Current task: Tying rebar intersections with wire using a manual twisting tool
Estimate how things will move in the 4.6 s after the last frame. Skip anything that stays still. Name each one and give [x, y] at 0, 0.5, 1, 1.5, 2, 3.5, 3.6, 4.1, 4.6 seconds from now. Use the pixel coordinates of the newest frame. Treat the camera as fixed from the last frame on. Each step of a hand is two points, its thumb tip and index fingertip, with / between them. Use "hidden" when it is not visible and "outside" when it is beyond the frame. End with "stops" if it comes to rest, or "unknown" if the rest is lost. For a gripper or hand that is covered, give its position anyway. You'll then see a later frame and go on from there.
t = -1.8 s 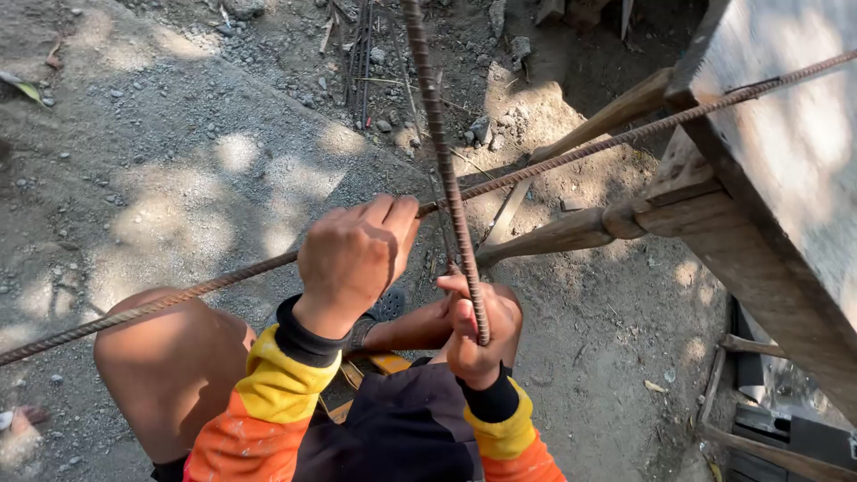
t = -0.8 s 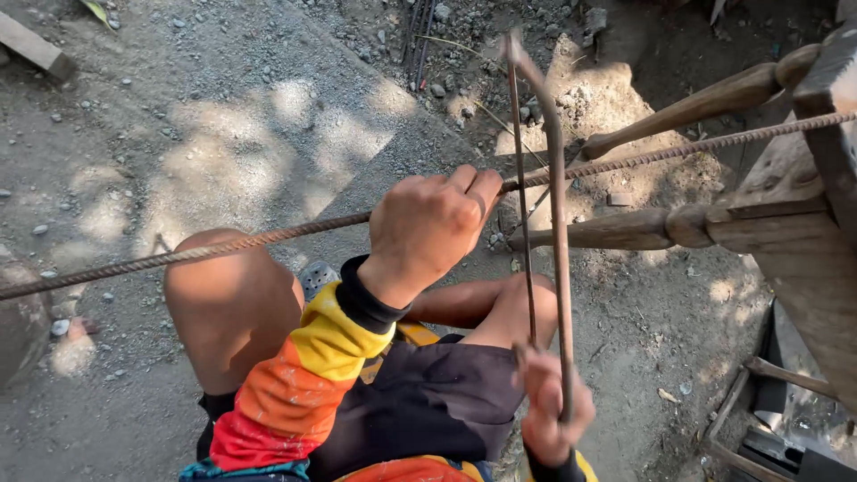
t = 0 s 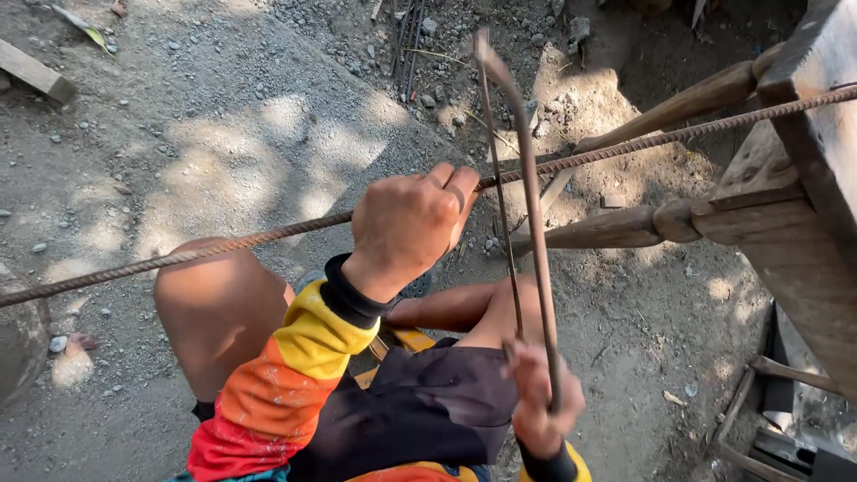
hacksaw with bent rebar frame: [533, 208] [530, 222] [513, 116] [539, 261] [534, 203] [528, 107] [533, 159] [539, 149] [552, 236]
right hand: [543, 372]/[519, 352] [536, 390]/[516, 367] [518, 277]/[496, 248] [544, 409]/[524, 386] [533, 369]/[502, 376] [527, 293]/[506, 267] [539, 334]/[516, 309] [545, 319]/[519, 307] [548, 397]/[526, 371]

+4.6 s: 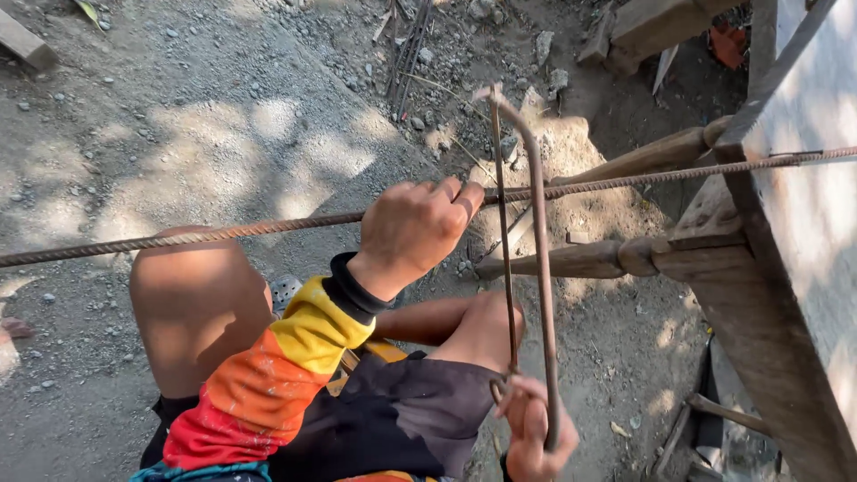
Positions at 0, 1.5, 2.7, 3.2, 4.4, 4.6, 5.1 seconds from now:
hacksaw with bent rebar frame: [544, 254] [536, 159] [554, 200] [540, 213] [541, 215] [554, 214] [549, 213]
long rusty rebar rod: [449, 205] [453, 210] [460, 206] [473, 202] stops
left hand: [475, 192]/[462, 200] [471, 200]/[478, 190] [481, 202]/[475, 192] [486, 194]/[480, 195] [475, 202]/[486, 188] [483, 206]/[479, 193] [485, 211]/[461, 214]
right hand: [537, 404]/[515, 380] [530, 323]/[505, 295] [551, 386]/[541, 349] [543, 391]/[527, 346] [551, 395]/[533, 350] [555, 396]/[538, 349] [557, 405]/[535, 359]

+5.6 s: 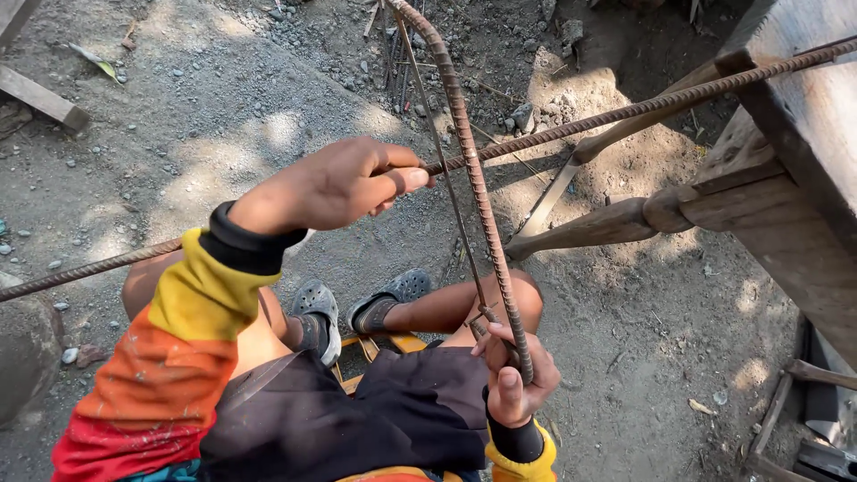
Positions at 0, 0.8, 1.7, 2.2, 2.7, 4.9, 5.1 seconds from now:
hacksaw with bent rebar frame: [477, 178] [494, 212] [521, 235] [527, 101] [533, 122] hidden [545, 201]
long rusty rebar rod: [402, 177] [395, 169] [384, 177] [401, 179] [400, 184] [425, 191] [432, 196]
left hand: [425, 183]/[380, 193] [425, 166]/[407, 162] [421, 164]/[402, 173] [442, 173]/[426, 182] [434, 173]/[420, 180] [452, 177]/[440, 185] [456, 183]/[450, 184]
right hand: [509, 372]/[495, 327] [507, 379]/[496, 355] [512, 377]/[496, 357] [532, 285]/[525, 237] [539, 296]/[514, 280] unknown

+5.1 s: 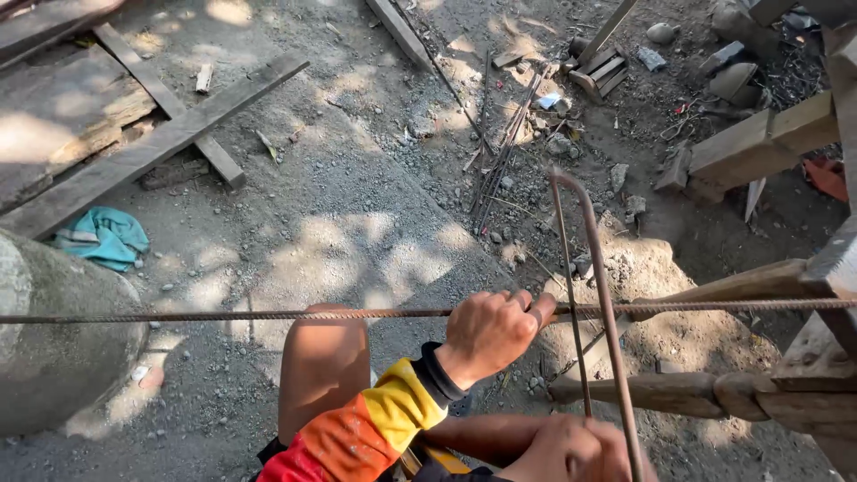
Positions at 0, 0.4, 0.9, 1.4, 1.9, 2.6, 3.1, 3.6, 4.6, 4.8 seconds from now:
hacksaw with bent rebar frame: [612, 335] [594, 261] [600, 255] [606, 262] [610, 257] [626, 261] [630, 260] [629, 239] [601, 222] [616, 224]
long rusty rebar rod: [522, 311] [521, 311] [523, 310] [527, 314] [531, 311] [535, 318] [535, 318] [533, 301] [498, 276] [499, 277]
left hand: [546, 305]/[539, 304] [537, 303]/[540, 298] [535, 303]/[545, 297] [564, 320]/[541, 323] [578, 318]/[548, 340] [574, 311]/[546, 338] [577, 314]/[551, 338] [567, 308]/[541, 332] [528, 269]/[513, 273] [513, 268]/[512, 276]
right hand: [617, 430]/[586, 400] [588, 376]/[569, 354] [580, 392]/[567, 366] [585, 400]/[568, 373] [588, 395]/[568, 369] [592, 405]/[578, 377] [587, 403]/[574, 376] [580, 398]/[559, 373] [571, 373]/[551, 347] [564, 377]/[548, 354]

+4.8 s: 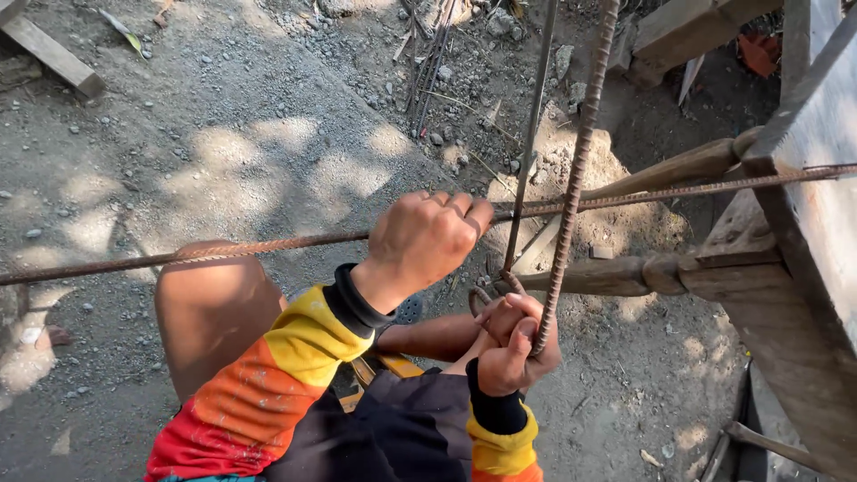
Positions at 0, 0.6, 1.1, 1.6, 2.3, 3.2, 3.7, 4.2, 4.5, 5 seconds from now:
hacksaw with bent rebar frame: [581, 154] [561, 152] [564, 153] [545, 150] [553, 159] [528, 171] [528, 222] [522, 262] [528, 225] [529, 167]
long rusty rebar rod: [455, 222] [456, 223] [461, 221] [461, 217] [452, 222] [454, 218] [472, 216] [469, 219] [464, 216] [457, 216]
left hand: [470, 211]/[469, 220] [469, 210]/[463, 225] [469, 211]/[467, 221] [490, 221]/[472, 212] [500, 222]/[468, 223] [492, 215]/[466, 221] [501, 217]/[470, 220] [501, 214]/[472, 219] [504, 212]/[478, 214] [498, 210]/[464, 228]
right hand: [529, 323]/[511, 299] [533, 325]/[516, 297] [540, 327]/[523, 300] [533, 320]/[513, 293] [522, 325]/[501, 298] [521, 339]/[508, 311] [545, 397]/[525, 361] [544, 426]/[525, 393] [539, 384]/[518, 355] [528, 314]/[505, 284]

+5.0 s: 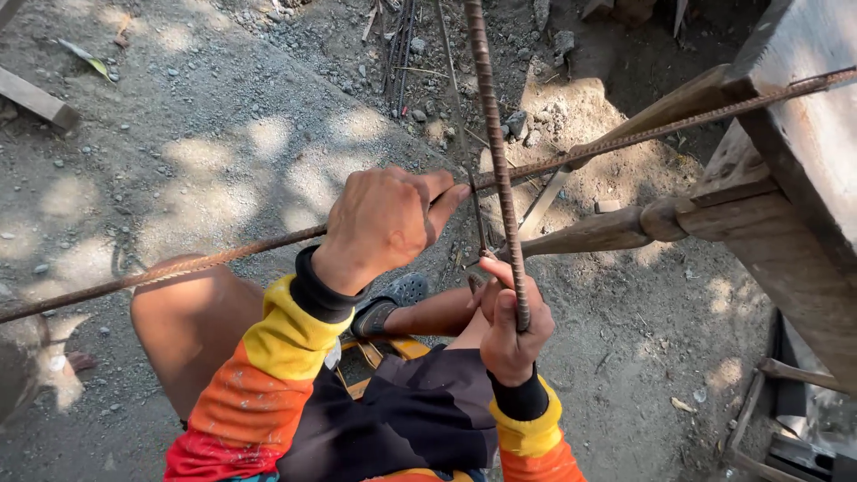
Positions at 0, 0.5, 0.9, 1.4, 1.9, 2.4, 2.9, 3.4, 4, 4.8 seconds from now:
hacksaw with bent rebar frame: [495, 134] [514, 128] [524, 223] [529, 228] [510, 246] [495, 170] [492, 121] [520, 248] [508, 217] [500, 253]
long rusty rebar rod: [422, 198] [420, 202] [412, 195] [428, 199] [419, 198] [412, 203] [409, 199] [398, 196] stops
left hand: [464, 186]/[432, 209] [461, 189]/[425, 213] [456, 186]/[418, 208] [459, 192]/[429, 206] [460, 191]/[438, 185] [452, 188]/[425, 212] [450, 185]/[420, 210] [442, 195]/[405, 221] [437, 195]/[413, 210] [442, 199]/[406, 213]
right hand: [510, 296]/[485, 264] [506, 301]/[487, 269] [510, 389]/[493, 364] [523, 406]/[506, 371] [522, 411]/[506, 379] [506, 323]/[476, 301] [491, 282]/[472, 255] [515, 412]/[489, 408] [508, 374]/[491, 382] [498, 399]/[474, 392]

